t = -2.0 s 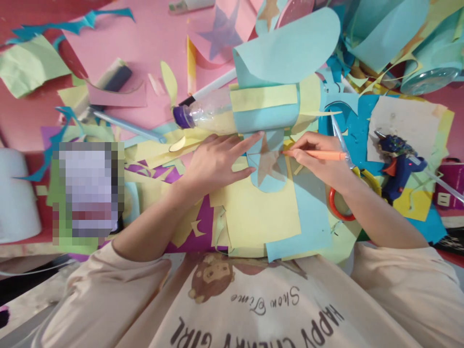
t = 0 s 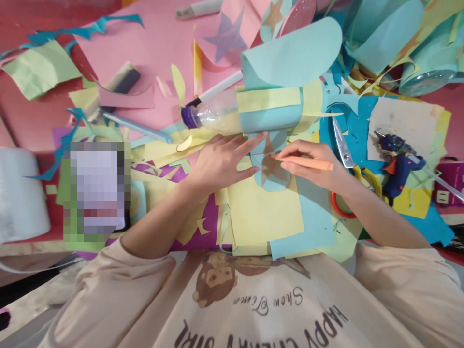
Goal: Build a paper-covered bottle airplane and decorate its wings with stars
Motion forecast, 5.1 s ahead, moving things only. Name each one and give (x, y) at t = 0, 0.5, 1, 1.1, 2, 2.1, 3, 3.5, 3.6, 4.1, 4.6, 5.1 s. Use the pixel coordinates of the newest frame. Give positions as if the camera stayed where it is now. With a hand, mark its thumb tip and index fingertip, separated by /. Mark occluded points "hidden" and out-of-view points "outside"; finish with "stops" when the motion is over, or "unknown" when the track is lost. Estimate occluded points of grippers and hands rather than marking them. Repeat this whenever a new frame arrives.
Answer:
orange marker: (304, 162) (285, 159) (285, 159) (284, 158) (285, 160) (287, 160) (289, 161) (289, 160) (295, 156) (286, 158) stops
right hand: (282, 164)/(279, 161) (271, 163)/(265, 159) (271, 164)/(262, 160) (270, 163)/(263, 159) (272, 164)/(262, 161) (272, 164)/(264, 162) (273, 162)/(269, 165) (274, 160)/(273, 165) (277, 155)/(274, 159) (271, 161)/(267, 161) (273, 161)/(270, 164) (273, 158)/(272, 162)

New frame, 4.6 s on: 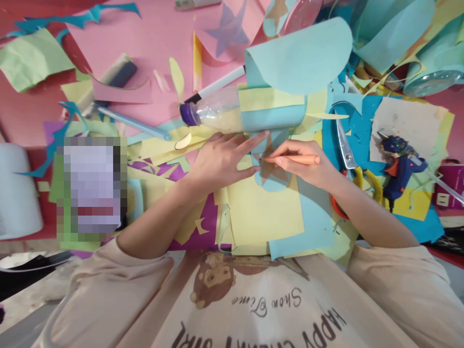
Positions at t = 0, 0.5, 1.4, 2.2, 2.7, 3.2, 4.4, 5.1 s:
right hand: (274, 161)/(272, 164) (275, 158)/(274, 162) (276, 160)/(281, 168) (279, 155)/(279, 161) (276, 158)/(277, 164) (276, 157)/(276, 162) (278, 155)/(282, 162) (273, 164)/(269, 166)

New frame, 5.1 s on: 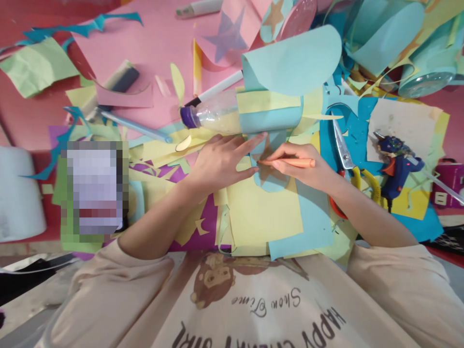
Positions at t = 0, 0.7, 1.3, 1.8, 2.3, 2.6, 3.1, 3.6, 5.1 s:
orange marker: (288, 162) (292, 156) (296, 160) (304, 156) (314, 152) (374, 128) (335, 79) (351, 128) (313, 142)
paper-covered bottle airplane with purple cap: (261, 112) (261, 112) (261, 112) (261, 111) (261, 110) (263, 111) (264, 101) (273, 116) (259, 105)
left hand: (254, 164)/(260, 136) (252, 164)/(261, 136) (253, 164)/(260, 136) (253, 164)/(260, 136) (253, 164)/(260, 135) (253, 165)/(261, 135) (246, 152)/(257, 126) (262, 195)/(269, 178) (263, 184)/(239, 103)
right hand: (272, 165)/(268, 166) (277, 155)/(278, 161) (279, 160)/(284, 171) (289, 155)/(292, 166) (298, 150)/(302, 164) (384, 119)/(348, 110) (302, 111)/(317, 58) (307, 148)/(344, 96) (279, 182)/(296, 137)

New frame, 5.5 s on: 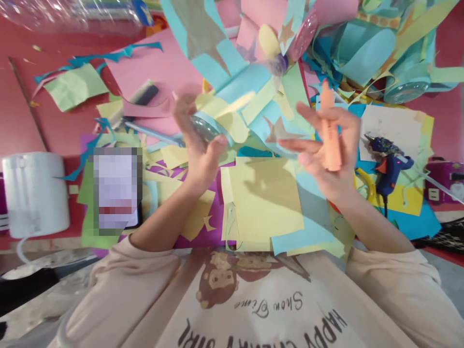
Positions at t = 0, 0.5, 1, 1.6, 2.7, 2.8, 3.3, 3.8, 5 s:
orange marker: (331, 126) (341, 124) (306, 125) (311, 119) (300, 137) (300, 137) (297, 139) (294, 142) (301, 138)
paper-covered bottle airplane with purple cap: (246, 102) (271, 134) (270, 133) (272, 136) (273, 142) stops
right hand: (301, 161)/(321, 119) (310, 158)/(325, 122) (278, 155)/(286, 125) (283, 154)/(291, 121) (271, 136)/(276, 141) (270, 137)/(277, 143) (270, 137)/(275, 144) (268, 140)/(272, 147) (271, 136)/(271, 141)

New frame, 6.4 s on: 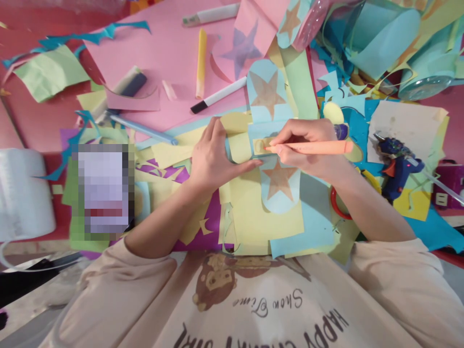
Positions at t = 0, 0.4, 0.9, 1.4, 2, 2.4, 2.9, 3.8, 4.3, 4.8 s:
right hand: (275, 150)/(276, 157) (274, 155)/(275, 163) (272, 137)/(284, 153) (267, 145)/(278, 159) (268, 141)/(279, 155) (268, 146)/(280, 159) (269, 141)/(281, 154) (270, 143)/(283, 156) stops

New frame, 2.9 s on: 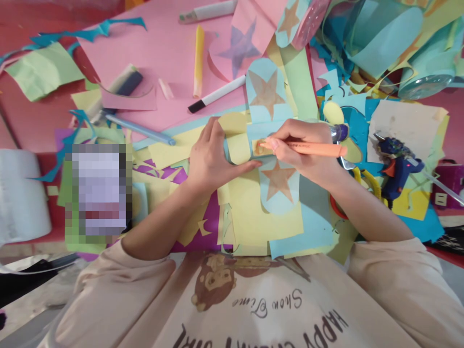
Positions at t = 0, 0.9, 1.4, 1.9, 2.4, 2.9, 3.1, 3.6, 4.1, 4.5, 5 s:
orange marker: (304, 148) (306, 146) (307, 146) (308, 145) (308, 147) (301, 152) (326, 132) (317, 136) (315, 140) (314, 141) (323, 135)
right hand: (268, 141)/(281, 155) (269, 143)/(283, 157) (269, 142)/(286, 156) (271, 142)/(286, 158) (271, 144)/(286, 159) (267, 147)/(279, 160) (284, 128)/(285, 140) (272, 127)/(296, 146) (271, 136)/(296, 151) (267, 141)/(298, 153) (276, 128)/(303, 147)

